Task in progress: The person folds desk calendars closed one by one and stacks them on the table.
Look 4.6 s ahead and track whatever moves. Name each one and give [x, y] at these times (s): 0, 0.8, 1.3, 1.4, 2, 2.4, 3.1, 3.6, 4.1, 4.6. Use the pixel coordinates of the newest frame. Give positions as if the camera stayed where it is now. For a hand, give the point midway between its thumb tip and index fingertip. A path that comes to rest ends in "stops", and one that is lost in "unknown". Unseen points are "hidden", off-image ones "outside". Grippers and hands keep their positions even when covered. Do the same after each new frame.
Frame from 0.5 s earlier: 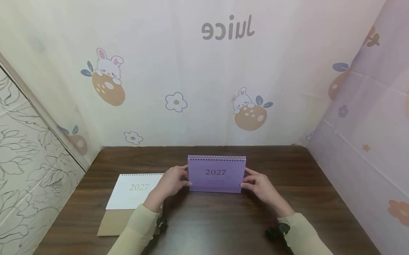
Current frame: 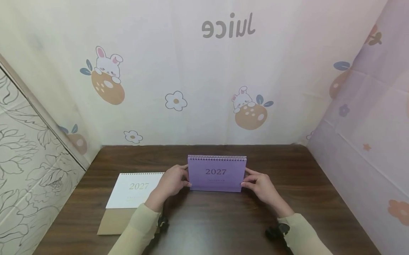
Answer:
purple 2027 desk calendar: [217, 174] [217, 173] [217, 173] [217, 174] [216, 181] [215, 187] [216, 190] stops
left hand: [195, 186] [195, 185] [195, 185] [196, 185] [195, 183] [197, 188] [196, 192] [199, 193] [209, 199] [211, 201]
right hand: [248, 185] [249, 183] [250, 183] [250, 184] [249, 187] [247, 192] [247, 194] [241, 198] [234, 205] [232, 206]

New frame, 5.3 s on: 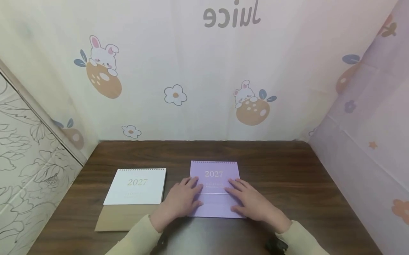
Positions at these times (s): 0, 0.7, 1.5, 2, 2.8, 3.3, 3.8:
purple 2027 desk calendar: [216, 187] [216, 188] [216, 184] [213, 184] [172, 187] [145, 191] [135, 196]
left hand: [208, 194] [198, 192] [200, 181] [193, 181] [153, 182] [126, 186] unknown
right hand: [235, 199] [248, 194] [249, 195] [244, 188] [204, 188] [178, 191] [166, 193]

